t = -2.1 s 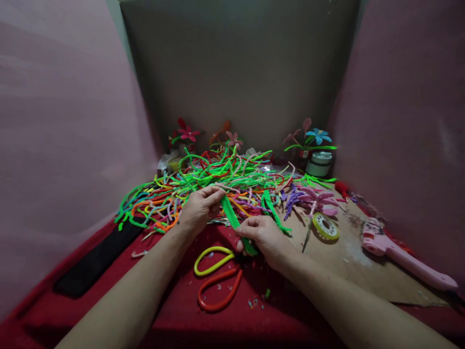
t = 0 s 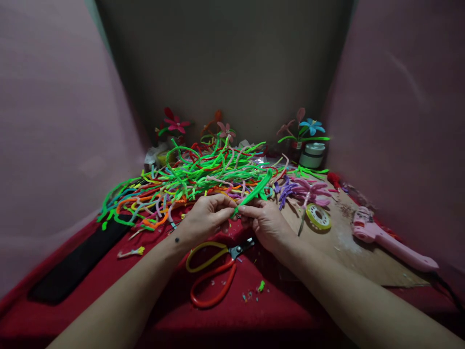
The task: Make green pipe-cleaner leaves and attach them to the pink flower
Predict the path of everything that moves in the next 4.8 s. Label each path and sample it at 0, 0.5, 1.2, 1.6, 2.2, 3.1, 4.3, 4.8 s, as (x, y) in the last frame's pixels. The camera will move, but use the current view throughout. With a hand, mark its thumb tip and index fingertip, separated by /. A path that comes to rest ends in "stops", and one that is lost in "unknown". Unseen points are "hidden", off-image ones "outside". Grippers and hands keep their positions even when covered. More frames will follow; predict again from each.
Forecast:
green pipe-cleaner leaf: (254, 192) (258, 189) (261, 188) (262, 188) (259, 186) (255, 188) (227, 215) (222, 217)
left hand: (237, 211)/(238, 213) (232, 212)/(240, 209) (230, 206)/(235, 206) (234, 210)/(238, 210) (233, 211)/(234, 209) (235, 213)/(236, 221) (231, 192)/(220, 203) (215, 187)/(214, 193)
right hand: (239, 210)/(241, 207) (242, 202)/(245, 209) (243, 200)/(248, 207) (244, 200)/(246, 204) (242, 201)/(240, 205) (236, 206)/(241, 217) (225, 228)/(230, 243) (220, 232)/(227, 249)

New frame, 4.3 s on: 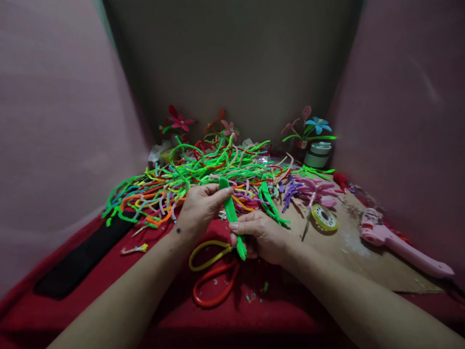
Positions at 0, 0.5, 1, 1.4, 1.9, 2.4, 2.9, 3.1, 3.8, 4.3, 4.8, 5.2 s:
green pipe-cleaner leaf: (232, 213) (227, 215) (240, 197) (235, 193) (241, 198) (262, 191) (263, 187) stops
pink pipe-cleaner flower with stem: (315, 192) (315, 192) (315, 192) (315, 192) (317, 189) (337, 180) (277, 174) (269, 173) (279, 177) (285, 184) (266, 169) (268, 173)
yellow tape roll: (324, 219) (324, 219) (324, 219) (324, 219) (320, 222) (334, 224) (269, 217) (264, 214) (280, 218) (282, 219) (256, 205) (261, 209)
left hand: (235, 191)/(224, 202) (219, 185)/(217, 191) (247, 204)/(245, 206) (240, 196)/(242, 205) (244, 208)/(241, 216) (265, 196)/(263, 194) (268, 210)/(268, 208) (260, 203)/(260, 203) (263, 203)/(264, 211) (270, 209)/(269, 220) (246, 192)/(247, 191) (253, 196)/(254, 199)
right hand: (229, 227)/(234, 242) (224, 230)/(231, 248) (233, 214)/(235, 229) (321, 202)/(319, 200) (309, 200)/(314, 210) (330, 197)/(326, 194) (264, 200)/(264, 198) (259, 204)/(260, 199) (268, 202)/(267, 201) (271, 204)/(271, 202) (250, 185)/(249, 184) (253, 192)/(255, 191)

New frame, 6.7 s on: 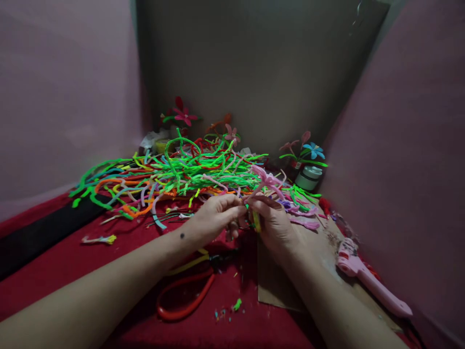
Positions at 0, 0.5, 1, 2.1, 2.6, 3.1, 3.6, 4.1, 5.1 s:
yellow tape roll: (256, 220) (250, 228) (256, 229) (254, 224) (250, 224) stops
left hand: (248, 210)/(247, 218) (240, 208)/(241, 212) (248, 209)/(247, 217) (244, 208)/(245, 212) (240, 214)/(246, 211) (243, 206)/(240, 213) (242, 212)/(244, 206) (243, 207)/(246, 211) (243, 205)/(243, 210)
right hand: (249, 203)/(250, 201) (239, 212)/(240, 202) (249, 210)/(245, 197) (246, 208)/(244, 201) (244, 210)/(245, 203) (243, 210)/(244, 202) (248, 205)/(246, 202) (245, 208)/(244, 205) (243, 209)/(240, 200)

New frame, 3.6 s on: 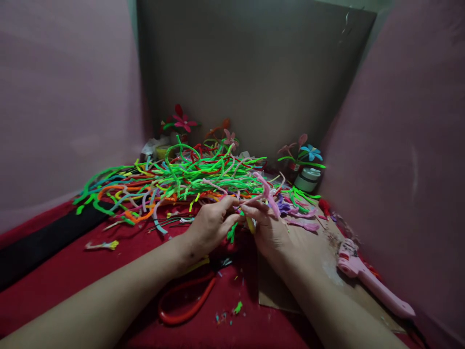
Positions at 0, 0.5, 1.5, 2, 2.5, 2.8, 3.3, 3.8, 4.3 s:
pink pipe-cleaner flower with stem: (266, 193) (262, 190) (260, 185) (265, 190) (269, 187) (271, 188) (270, 192) (265, 188) (266, 186)
left hand: (241, 215)/(243, 209) (241, 210)/(244, 214) (242, 208)/(242, 213) (244, 214)/(247, 222) (242, 210)/(240, 216) (241, 211)/(239, 218) (241, 214)/(243, 211) (240, 207)/(239, 214) (245, 215)/(247, 228)

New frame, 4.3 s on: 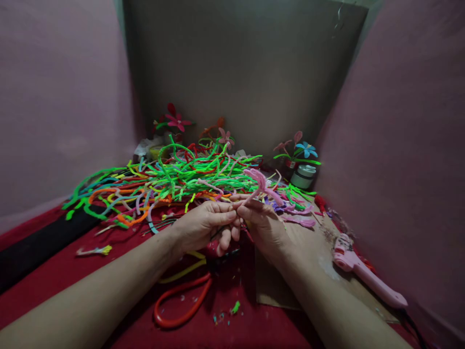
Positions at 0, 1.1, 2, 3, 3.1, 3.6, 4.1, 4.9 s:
left hand: (240, 214)/(243, 227) (238, 210)/(236, 224) (237, 213)/(236, 221) (239, 214)/(237, 228) (240, 217)/(240, 231) (239, 212)/(234, 222) (242, 217)/(241, 219) (237, 214)/(236, 219)
right hand: (240, 211)/(237, 207) (241, 206)/(236, 204) (241, 207)/(233, 201) (240, 208)/(230, 201) (240, 207)/(231, 204) (240, 206)/(232, 199) (242, 205)/(240, 203) (244, 203)/(239, 201)

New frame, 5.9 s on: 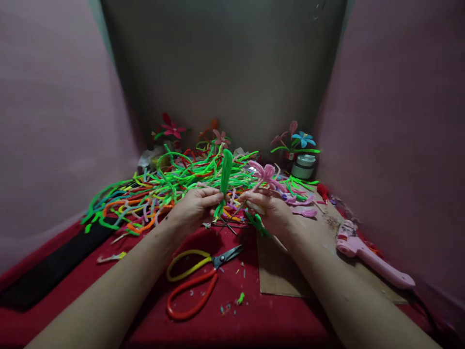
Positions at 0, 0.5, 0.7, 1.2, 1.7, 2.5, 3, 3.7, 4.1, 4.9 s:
green pipe-cleaner leaf: (226, 176) (236, 181) (245, 191) (248, 189) (243, 192) (241, 184) (245, 187) (244, 186) (245, 186) (239, 183)
pink pipe-cleaner flower with stem: (264, 176) (254, 186) (257, 187) (258, 189) (255, 185) (254, 186) (259, 189) (258, 189) (257, 191) (252, 187)
left hand: (227, 196)/(224, 203) (230, 207)/(232, 197) (231, 213)/(235, 203) (233, 206)/(230, 205) (235, 214)/(231, 200) (232, 210)/(233, 209) (233, 211)/(235, 211) (235, 214)/(236, 213) (233, 211)/(236, 209) (236, 211)/(237, 214)
right hand: (246, 195)/(244, 197) (235, 206)/(232, 206) (236, 208)/(232, 206) (234, 210)/(234, 212) (239, 205)/(236, 202) (233, 210)/(231, 214) (235, 206)/(234, 214) (238, 206)/(242, 217) (236, 204)/(240, 213) (237, 207)/(237, 218)

